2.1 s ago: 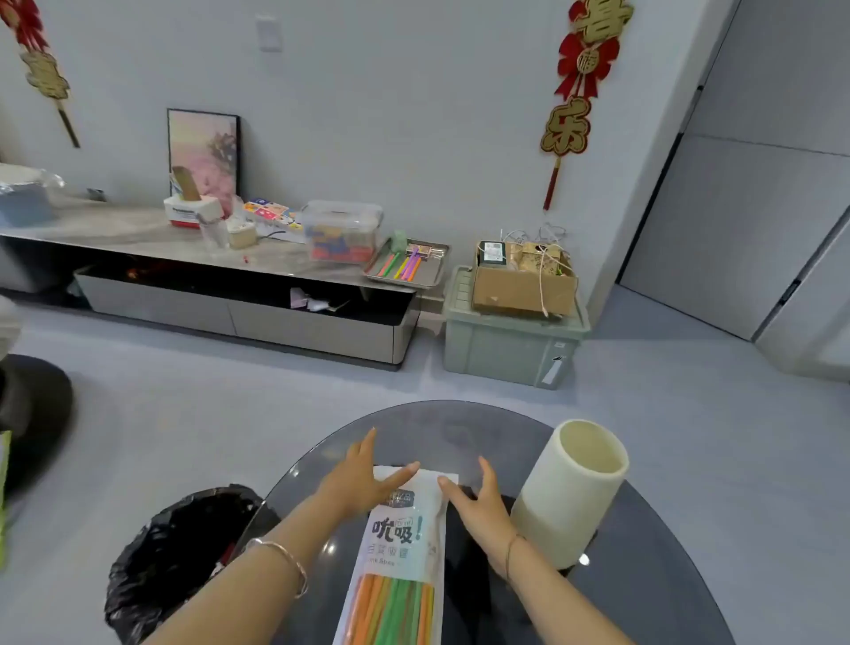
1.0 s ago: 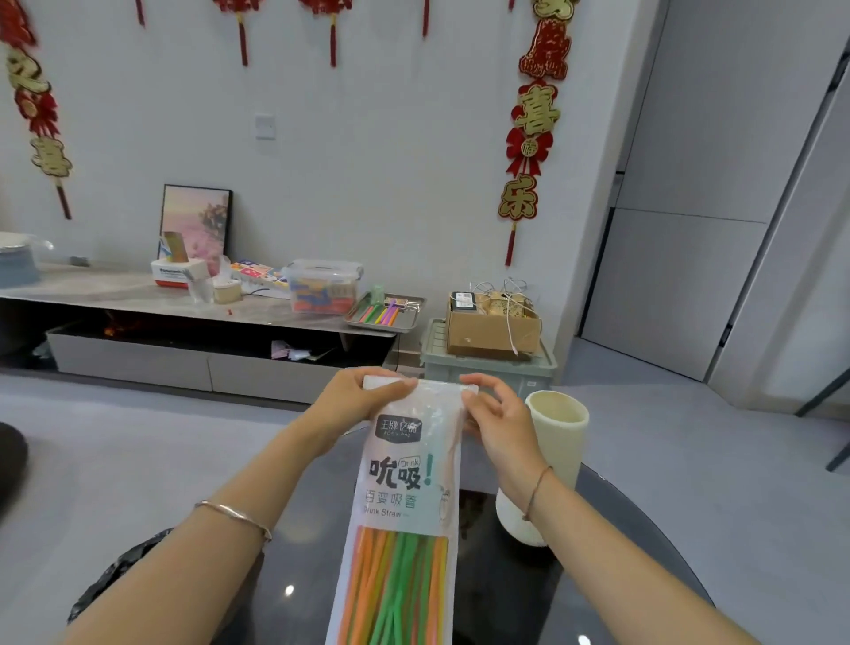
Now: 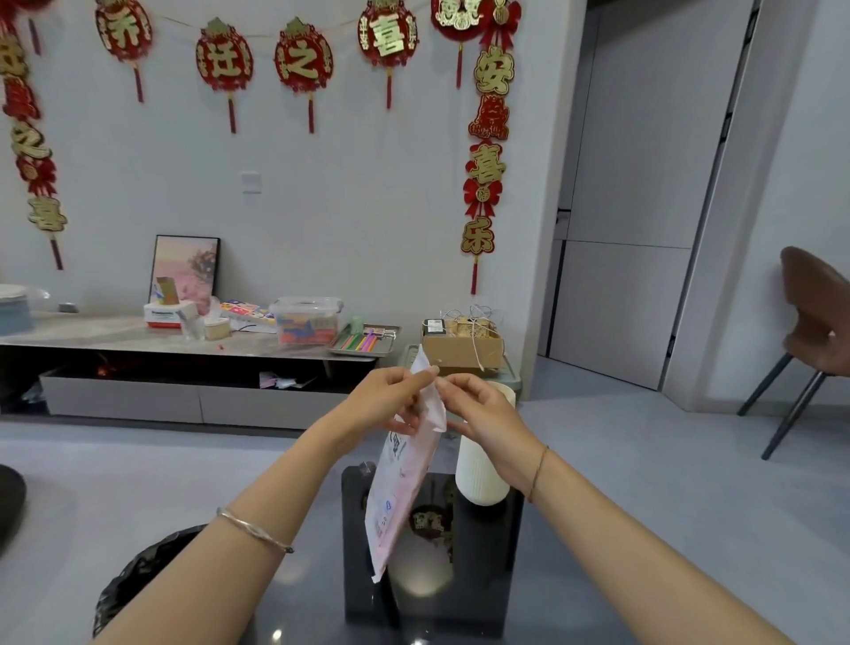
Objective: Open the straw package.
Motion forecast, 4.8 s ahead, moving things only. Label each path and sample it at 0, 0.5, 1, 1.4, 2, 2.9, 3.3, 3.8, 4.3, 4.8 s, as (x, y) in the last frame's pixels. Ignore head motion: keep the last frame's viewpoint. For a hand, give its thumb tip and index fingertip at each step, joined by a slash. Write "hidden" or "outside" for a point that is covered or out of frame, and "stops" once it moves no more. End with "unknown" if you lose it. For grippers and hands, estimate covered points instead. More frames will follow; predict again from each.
plastic straw package: (402, 472) (388, 468) (384, 468) (381, 465) (372, 469) (366, 467) (414, 430) (401, 447) (403, 451) (411, 386)
left hand: (438, 367)/(423, 395) (418, 362)/(407, 389) (420, 365)/(410, 390) (410, 365)/(400, 395) (395, 381)/(392, 405) (417, 366)/(398, 403) (400, 356)/(410, 389) (398, 375)/(409, 399) (391, 383)/(408, 407) (377, 364)/(381, 406)
right hand: (439, 382)/(431, 388) (419, 379)/(409, 390) (414, 376)/(399, 394) (406, 377)/(395, 400) (402, 384)/(400, 409) (416, 378)/(412, 401) (401, 373)/(393, 391) (397, 383)/(407, 406) (398, 395)/(406, 423) (432, 348)/(441, 367)

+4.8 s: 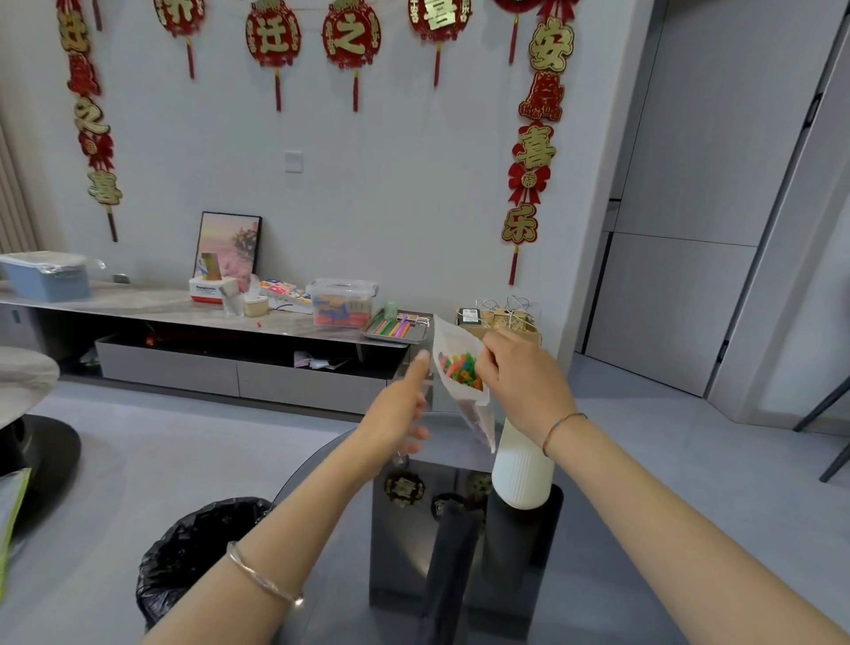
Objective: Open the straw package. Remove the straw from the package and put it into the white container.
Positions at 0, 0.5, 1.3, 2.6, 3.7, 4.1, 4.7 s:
plastic straw package: (465, 386) (428, 396) (383, 386) (342, 409) (345, 398) (328, 415) (348, 402)
bunch of orange, green and pink straws: hidden hidden hidden (356, 398) (557, 347) (543, 358) (560, 336)
left hand: (424, 357)/(425, 402) (400, 334)/(473, 380) (409, 362)/(437, 374) (409, 390)/(399, 396) (419, 371)/(417, 381) (408, 401)/(395, 416) (422, 389)/(419, 397)
right hand: (485, 344)/(494, 366) (461, 380)/(469, 388) (481, 390)/(461, 371) (461, 377)/(465, 389) (564, 319)/(557, 335) (519, 327)/(528, 359) (531, 311)/(544, 341)

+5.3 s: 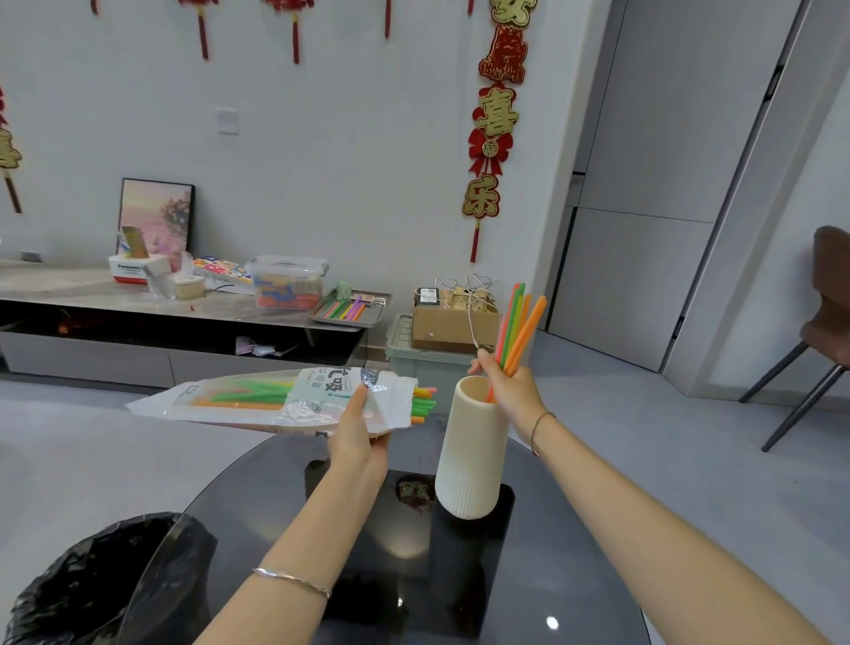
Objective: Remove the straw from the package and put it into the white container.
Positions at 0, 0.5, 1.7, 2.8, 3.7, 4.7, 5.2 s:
plastic straw package: (282, 400) (272, 405) (160, 417) (177, 406) (190, 421) (251, 401) (248, 402)
bunch of orange, green and pink straws: (506, 362) (487, 389) (418, 423) (418, 423) (418, 423) hidden hidden
bunch of green, blue, orange and pink straws: hidden hidden hidden (344, 372) (463, 304) (470, 326) (446, 392)
left hand: (371, 386)/(364, 393) (364, 391)/(351, 398) (282, 388)/(289, 393) (297, 365)/(302, 374) (301, 380)/(298, 396) (355, 380)/(348, 392) (354, 385)/(343, 394)
right hand: (479, 349)/(469, 370) (452, 403)/(492, 356) (332, 372)/(346, 396) (364, 333)/(367, 352) (465, 258)/(458, 293) (443, 297)/(444, 332) (434, 320)/(443, 298)

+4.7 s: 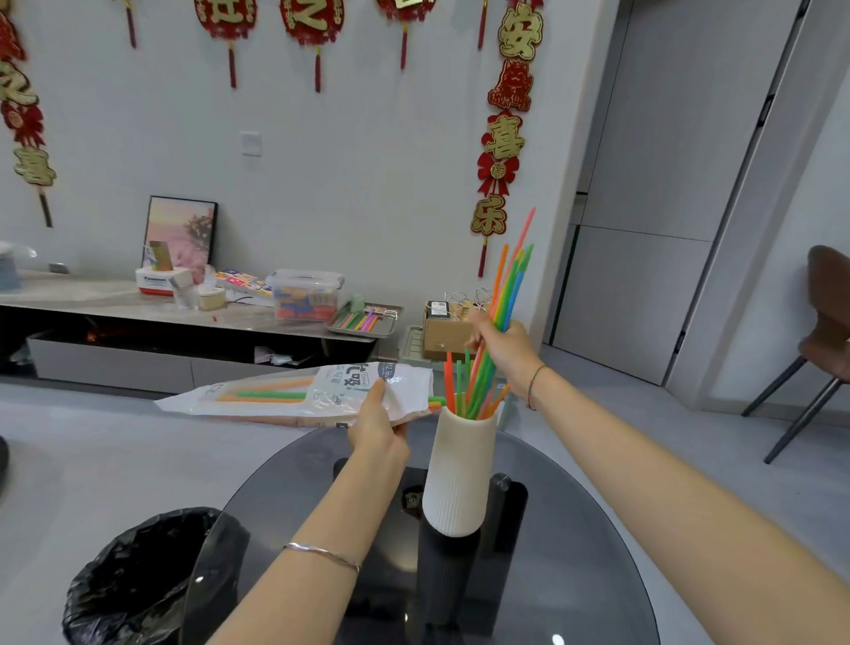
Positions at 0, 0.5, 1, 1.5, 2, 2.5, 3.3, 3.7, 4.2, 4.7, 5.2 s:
plastic straw package: (303, 396) (300, 397) (274, 396) (263, 277) (216, 357) (204, 409) (227, 414) (241, 404) (262, 401) (268, 396) (269, 397)
bunch of green, blue, orange and pink straws: (494, 332) (472, 390) hidden hidden hidden hidden hidden hidden hidden hidden hidden
bunch of orange, blue and green straws: hidden hidden hidden hidden (399, 345) (397, 367) (542, 231) (558, 196) (487, 326) (502, 333) (481, 391)
left hand: (393, 379)/(383, 391) (392, 383)/(379, 392) (367, 378)/(362, 389) (344, 332)/(314, 325) (320, 358)/(297, 375) (309, 391)/(294, 406) (326, 391)/(311, 404) (340, 384)/(323, 396) (364, 387)/(347, 397) stops
right hand: (469, 307)/(471, 338) (463, 327)/(469, 309) (431, 335)/(438, 309) (395, 378)/(361, 378) (388, 345)/(372, 339) (376, 370)/(366, 365) (527, 231)/(509, 246) (541, 200)/(524, 215) (471, 325)/(468, 328) (488, 302)/(482, 304) (487, 316)/(497, 299)

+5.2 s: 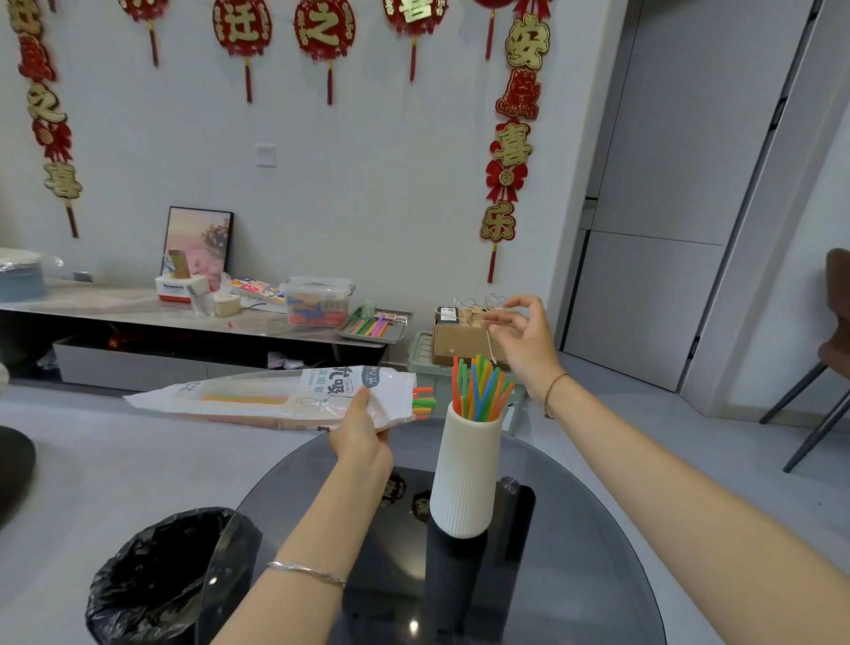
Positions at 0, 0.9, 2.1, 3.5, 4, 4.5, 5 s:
plastic straw package: (282, 399) (223, 388) (265, 394) (267, 389) (247, 391) (257, 393) (264, 391)
small bunch of red, green and orange straws: hidden (283, 380) (525, 288) hidden hidden hidden hidden
bunch of pink, yellow, orange and green straws: hidden hidden hidden hidden (294, 386) (354, 371) (428, 349)
left hand: (376, 389)/(358, 397) (326, 367)/(313, 376) (354, 371)/(352, 378) (360, 371)/(353, 379) (340, 367)/(333, 374) (349, 365)/(346, 375) (356, 365)/(350, 375)
right hand: (492, 320)/(501, 304) (390, 351)/(397, 368) (543, 251)/(531, 277) (411, 338)/(413, 352) (396, 347)/(400, 363) (431, 323)/(416, 346) (454, 313)/(435, 330)

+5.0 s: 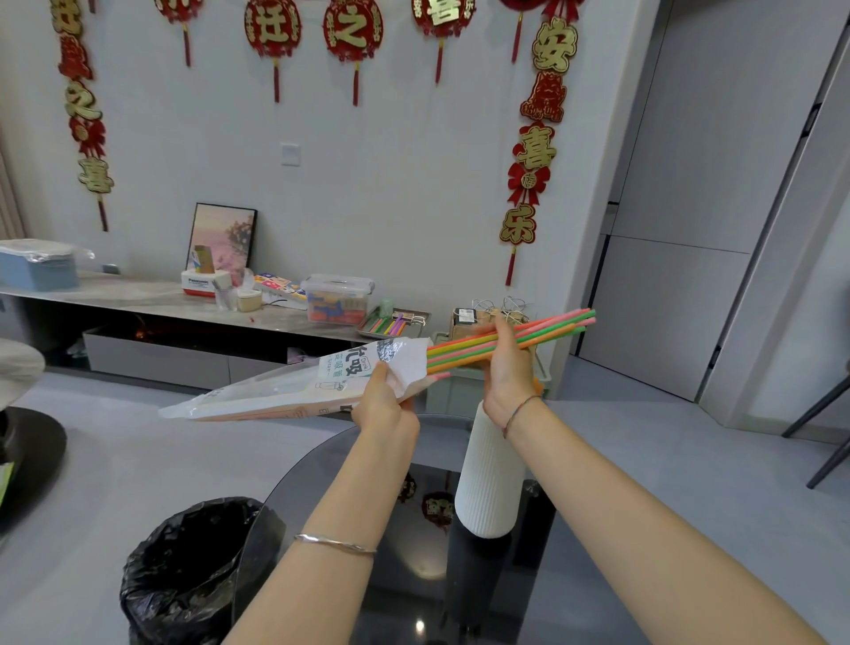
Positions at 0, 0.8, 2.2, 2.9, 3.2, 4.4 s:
plastic straw package: (303, 384) (334, 391) (327, 388) (325, 389) (302, 381) (245, 356)
bunch of pink, yellow, orange and green straws: (471, 348) (590, 267) (516, 390) (514, 400) stops
left hand: (392, 362)/(383, 372) (422, 380)/(409, 392) (413, 382)/(400, 393) (408, 378)/(399, 386) (391, 368)/(380, 379) (330, 349)/(313, 359)
right hand: (489, 315)/(471, 330) (584, 215)/(593, 245) (499, 354)/(511, 311) (487, 359)/(483, 336) (463, 344)/(463, 331) (438, 340)/(445, 360)

